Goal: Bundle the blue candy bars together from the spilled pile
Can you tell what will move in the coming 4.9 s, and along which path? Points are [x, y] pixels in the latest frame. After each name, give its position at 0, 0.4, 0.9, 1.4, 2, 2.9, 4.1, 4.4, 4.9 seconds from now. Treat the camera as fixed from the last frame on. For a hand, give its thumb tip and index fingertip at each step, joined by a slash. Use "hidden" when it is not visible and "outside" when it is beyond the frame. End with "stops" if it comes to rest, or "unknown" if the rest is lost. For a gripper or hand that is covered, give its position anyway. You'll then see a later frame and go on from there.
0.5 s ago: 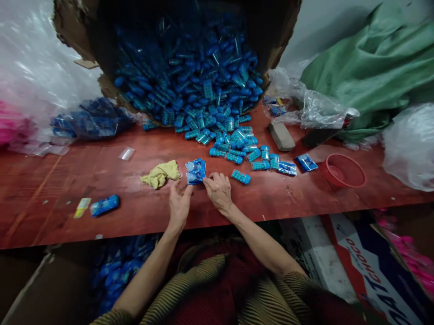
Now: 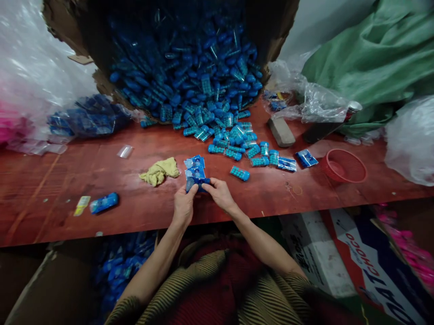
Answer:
blue printed wrapper sleeve: [197, 184] [198, 185] [199, 186] [198, 185] [200, 189] [202, 191] [201, 192] [200, 191] [202, 194]
blue candy bottle: [239, 173] [239, 173] [239, 173] [239, 173] [239, 173] [239, 172] [222, 193] [219, 194] [221, 197]
left hand: [199, 185]/[198, 184] [201, 183]/[198, 185] [201, 182]/[198, 185] [199, 182]/[197, 187] [198, 187]/[199, 191] [199, 189]/[199, 196] [198, 190]/[198, 197] [199, 189]/[200, 191] [198, 191]/[200, 193]
right hand: [202, 184]/[200, 185] [202, 182]/[202, 188] [202, 181]/[204, 187] [212, 175]/[208, 183] [207, 191]/[206, 177] [227, 178]/[227, 169] [218, 196]/[212, 190] [216, 199]/[211, 192] [219, 202]/[214, 195]

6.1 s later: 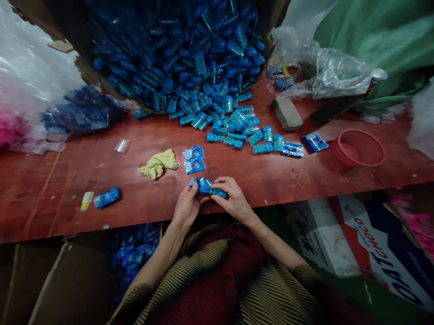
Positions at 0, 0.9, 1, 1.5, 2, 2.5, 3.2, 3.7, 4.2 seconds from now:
blue printed wrapper sleeve: [201, 185] [192, 180] [192, 179] [193, 183] [197, 182] [200, 184] [206, 190] stops
blue candy bottle: [216, 191] [210, 189] [208, 190] [208, 191] [208, 190] [206, 191] [209, 194] [209, 193] [208, 190]
left hand: [201, 182]/[201, 184] [201, 183]/[203, 181] [202, 182]/[204, 181] [205, 182]/[206, 184] [206, 186]/[207, 183] [206, 192]/[211, 184] [211, 198]/[219, 196] [218, 198]/[224, 198] [216, 192]/[224, 195]
right hand: [213, 195]/[209, 189] [212, 197]/[210, 184] [210, 198]/[209, 186] [211, 195]/[210, 190] [211, 195]/[212, 187] [210, 207]/[209, 179] [211, 211]/[206, 178] [213, 207]/[207, 182] [215, 202]/[208, 181]

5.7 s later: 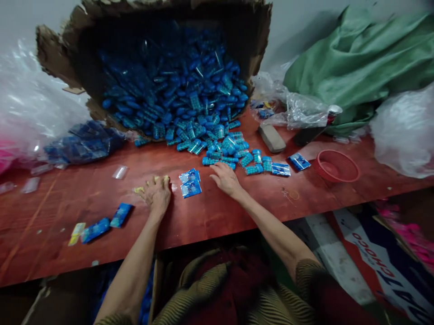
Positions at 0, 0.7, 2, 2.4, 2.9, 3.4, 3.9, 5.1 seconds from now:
blue printed wrapper sleeve: [191, 190] [191, 190] [189, 192] [185, 199] [190, 200] [193, 199] [193, 197] [192, 195]
left hand: [167, 179]/[165, 180] [170, 188]/[164, 179] [188, 200]/[179, 191] [192, 202]/[189, 199] [194, 200]/[193, 198] [193, 198]/[193, 196] [199, 192]/[198, 194] [189, 195]/[192, 199]
right hand: [210, 178]/[207, 169] [187, 212]/[186, 192] [195, 189]/[195, 188] [192, 199]/[193, 191] [192, 199]/[193, 200] [196, 197]/[195, 201] [203, 190]/[205, 200] [200, 200]/[197, 186]

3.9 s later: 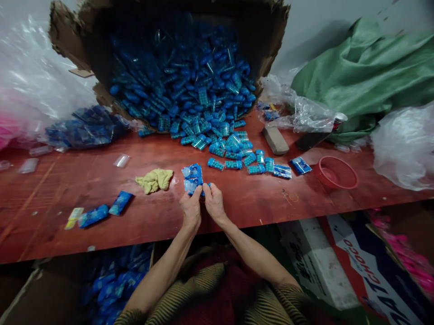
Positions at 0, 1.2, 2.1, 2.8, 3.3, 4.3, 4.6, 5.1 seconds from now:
blue candy bottle: [216, 164] [216, 164] [214, 165] [213, 187] [213, 190] [212, 195] [212, 195] [215, 193]
left hand: [201, 185]/[201, 188] [192, 188]/[194, 191] [191, 191]/[194, 198] [192, 195]/[197, 198] [189, 193]/[192, 198] [189, 192]/[192, 199] [187, 191]/[188, 196] [190, 192]/[191, 197]
right hand: [206, 184]/[207, 194] [203, 192]/[200, 179] [213, 166]/[211, 163] [215, 190]/[214, 174] [215, 196]/[217, 180] [214, 204]/[215, 189] [214, 203]/[216, 188] [217, 200]/[220, 187]

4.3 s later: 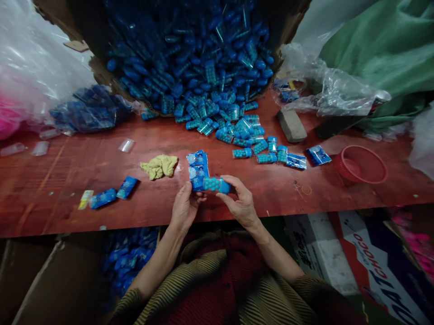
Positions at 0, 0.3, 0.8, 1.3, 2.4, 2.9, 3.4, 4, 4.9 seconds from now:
blue printed wrapper sleeve: [197, 184] [197, 184] [199, 184] [200, 185] [207, 187] [210, 188] [139, 189] stops
blue candy bottle: [216, 185] [217, 185] [219, 183] [219, 185] [211, 192] [212, 190] [140, 189] stops
left hand: [193, 181]/[196, 188] [191, 180]/[192, 184] [193, 181]/[195, 186] [194, 180]/[197, 186] [209, 190]/[212, 184] [213, 190]/[217, 187] [153, 200]/[163, 196] [187, 178]/[185, 176] [190, 180]/[189, 180]
right hand: [219, 195]/[220, 179] [219, 193]/[221, 178] [222, 190]/[226, 176] [221, 193]/[223, 180] [213, 204]/[215, 181] [215, 202]/[211, 181] [209, 184]/[206, 175] [201, 174]/[202, 170] [203, 173]/[204, 169]

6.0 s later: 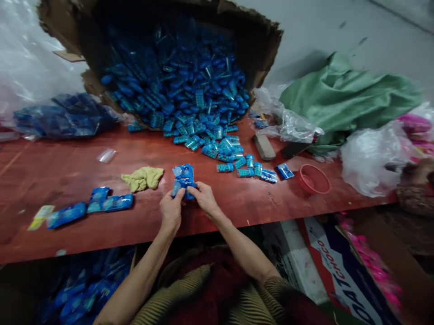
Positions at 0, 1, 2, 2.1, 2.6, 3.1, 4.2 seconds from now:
blue printed wrapper sleeve: [184, 190] [193, 191] [207, 194] [205, 193] [196, 197] [196, 199] [190, 201]
blue candy bottle: [245, 172] [245, 172] [247, 171] [245, 171] [233, 183] stops
blue candy bottle: [250, 162] [250, 162] [251, 158] [248, 160] [236, 172] stops
left hand: [186, 188]/[184, 193] [201, 190]/[195, 190] [203, 187]/[200, 195] [201, 188]/[198, 198] [191, 191]/[191, 200] [192, 194]/[194, 204] [184, 196]/[184, 205]
right hand: [188, 187]/[190, 191] [199, 186]/[197, 190] [245, 156]/[249, 153] [242, 157]/[247, 155] [213, 183]/[214, 173] [202, 199]/[200, 186] [203, 179]/[198, 173]

